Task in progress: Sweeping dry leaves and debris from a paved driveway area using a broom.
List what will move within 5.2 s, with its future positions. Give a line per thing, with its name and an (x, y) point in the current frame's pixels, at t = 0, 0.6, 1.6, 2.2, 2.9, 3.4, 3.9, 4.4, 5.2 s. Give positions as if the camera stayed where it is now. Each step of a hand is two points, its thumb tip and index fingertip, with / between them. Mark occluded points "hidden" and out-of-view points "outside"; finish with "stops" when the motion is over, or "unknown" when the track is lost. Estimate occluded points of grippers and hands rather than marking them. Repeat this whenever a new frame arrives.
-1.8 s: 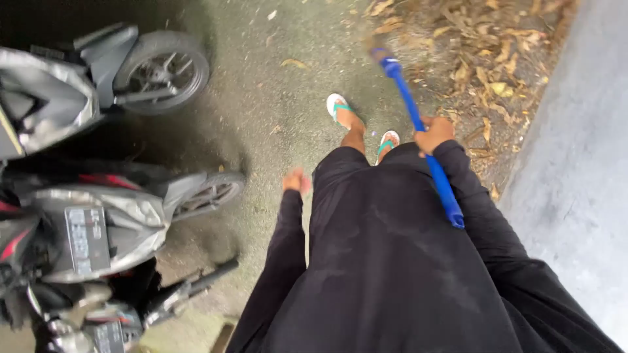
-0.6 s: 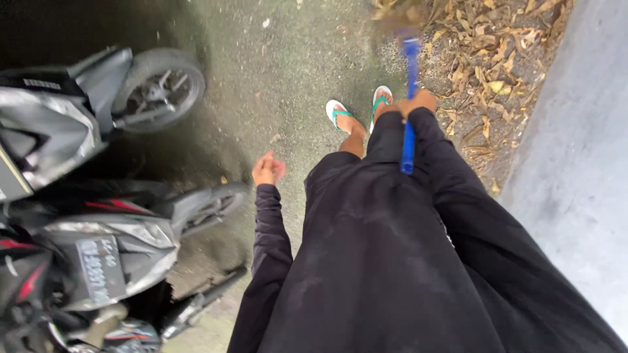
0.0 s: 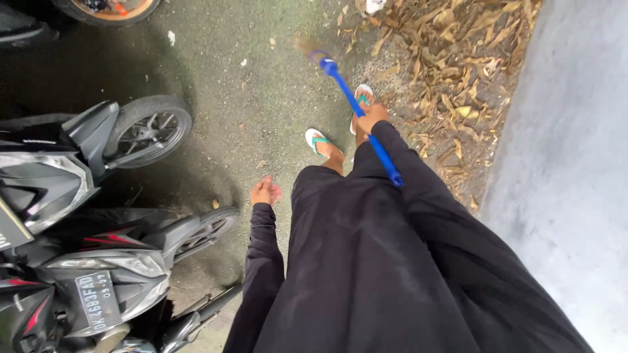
blue-handled broom: (351, 101) (380, 75) (333, 55) (371, 99) (353, 32) outside outside outside outside
pile of dry brown leaves: (456, 59) (481, 20) (465, 38) (465, 38) (465, 38) outside outside outside outside
crumpled white paper: (375, 5) outside hidden hidden outside outside outside stops
left hand: (272, 178)/(272, 176) (283, 175)/(283, 175) (238, 131)/(240, 129) (273, 151)/(275, 152) (268, 145)/(269, 145) (239, 96)/(241, 95) (222, 81)/(224, 81) (242, 48)/(245, 56) outside
right hand: (360, 118)/(360, 106) (378, 95)/(381, 82) (333, 71)/(335, 65) (375, 106)/(378, 97) (354, 52)/(359, 37) (413, 7)/outside outside outside outside

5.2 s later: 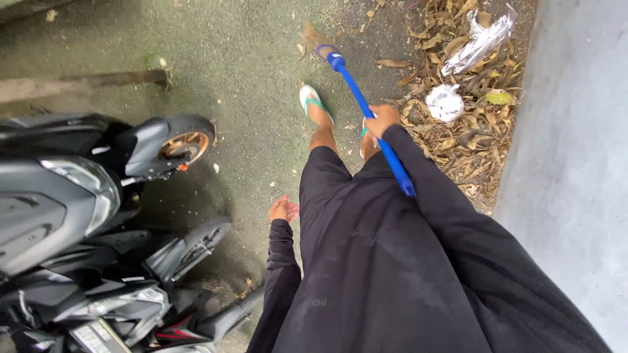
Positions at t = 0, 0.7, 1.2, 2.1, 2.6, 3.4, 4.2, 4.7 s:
blue-handled broom: (360, 100) (404, 60) (447, 73) (432, 39) (408, 66) (321, 86) (409, 7) outside
pile of dry brown leaves: (466, 123) (486, 124) (545, 121) (600, 48) (600, 48) (600, 48) (600, 48) outside
left hand: (286, 198)/(287, 196) (235, 108)/(235, 109) (253, 76)/(254, 77) outside outside (316, 50)/(301, 31) outside outside
right hand: (368, 121)/(369, 108) (390, 71)/(405, 60) (431, 80)/(443, 78) (422, 44)/(426, 45) (400, 65)/(413, 69) (309, 70)/(308, 72) outside outside

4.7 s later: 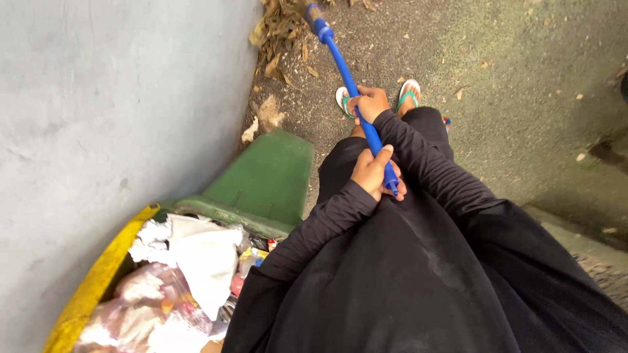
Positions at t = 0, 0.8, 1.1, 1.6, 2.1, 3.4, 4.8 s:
blue-handled broom: (353, 93) (472, 76) (428, 46) (474, 11) outside outside outside
pile of dry brown leaves: (285, 29) outside outside outside outside outside outside
left hand: (392, 150)/(391, 163) (481, 143)/(472, 152) (431, 101)/(430, 114) (448, 63)/(440, 73) outside outside outside
right hand: (348, 103)/(353, 90) (452, 93)/(454, 88) (420, 52)/(419, 52) (448, 38)/(456, 37) outside outside outside

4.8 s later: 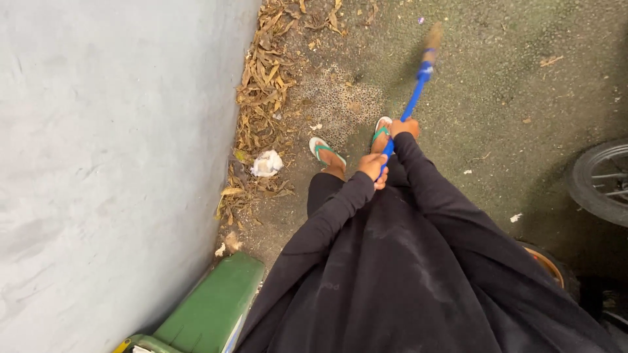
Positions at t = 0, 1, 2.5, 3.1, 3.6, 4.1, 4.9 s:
blue-handled broom: (410, 106) (357, 7) outside outside outside outside outside
pile of dry brown leaves: (265, 83) (263, 25) outside outside outside outside outside
left hand: (386, 156)/(386, 154) (361, 72)/(363, 74) outside outside outside outside outside
right hand: (397, 122)/(404, 119) (350, 26)/(359, 17) outside outside outside outside outside

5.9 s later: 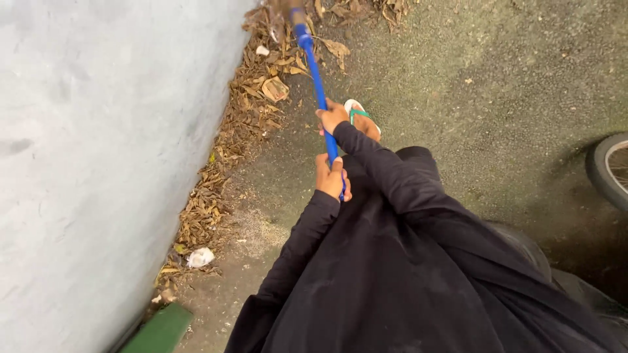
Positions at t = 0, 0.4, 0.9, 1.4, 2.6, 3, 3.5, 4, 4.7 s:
blue-handled broom: (320, 93) (412, 86) (428, 36) (447, 17) outside outside outside outside outside
pile of dry brown leaves: (250, 103) (250, 93) (288, 75) (311, 50) outside outside outside outside outside
left hand: (338, 159)/(333, 155) (386, 134)/(384, 133) (444, 117)/(433, 116) (481, 76)/(467, 82) outside outside outside outside outside
right hand: (317, 113)/(325, 101) (395, 103)/(399, 102) (407, 72)/(415, 60) (436, 45)/(435, 35) outside outside outside outside outside

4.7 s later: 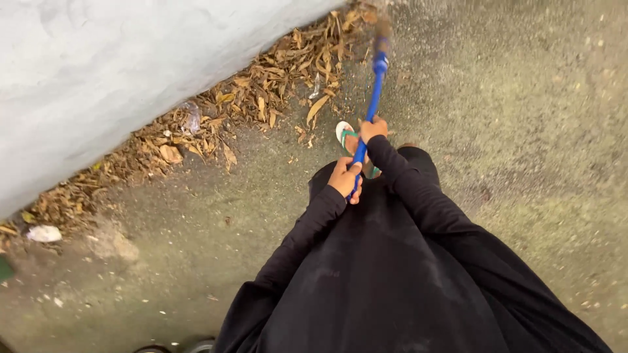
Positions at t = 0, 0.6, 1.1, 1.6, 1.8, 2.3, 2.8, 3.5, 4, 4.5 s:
blue-handled broom: (373, 106) (401, 83) (430, 57) (475, 67) (471, 29) outside outside (385, 46) (367, 101) (304, 83)
pile of dry brown leaves: (235, 103) (269, 67) (345, 55) (345, 55) (345, 55) (345, 55) (345, 55) (336, 43) (306, 66) (260, 77)
left hand: (358, 165)/(356, 163) (373, 143)/(374, 142) (424, 199)/(423, 196) (495, 187)/(490, 183) (523, 179)/(520, 178) (560, 128)/(557, 125) (604, 119)/(607, 125) (495, 179)/(491, 177) (477, 162)/(477, 160) (460, 132)/(459, 131)
right hand: (365, 121)/(370, 117) (406, 96)/(405, 88) (439, 60)/(437, 58) (477, 65)/(490, 68) (485, 33)/(478, 24) outside outside (399, 47)/(388, 42) (381, 99)/(371, 96) (320, 83)/(312, 79)

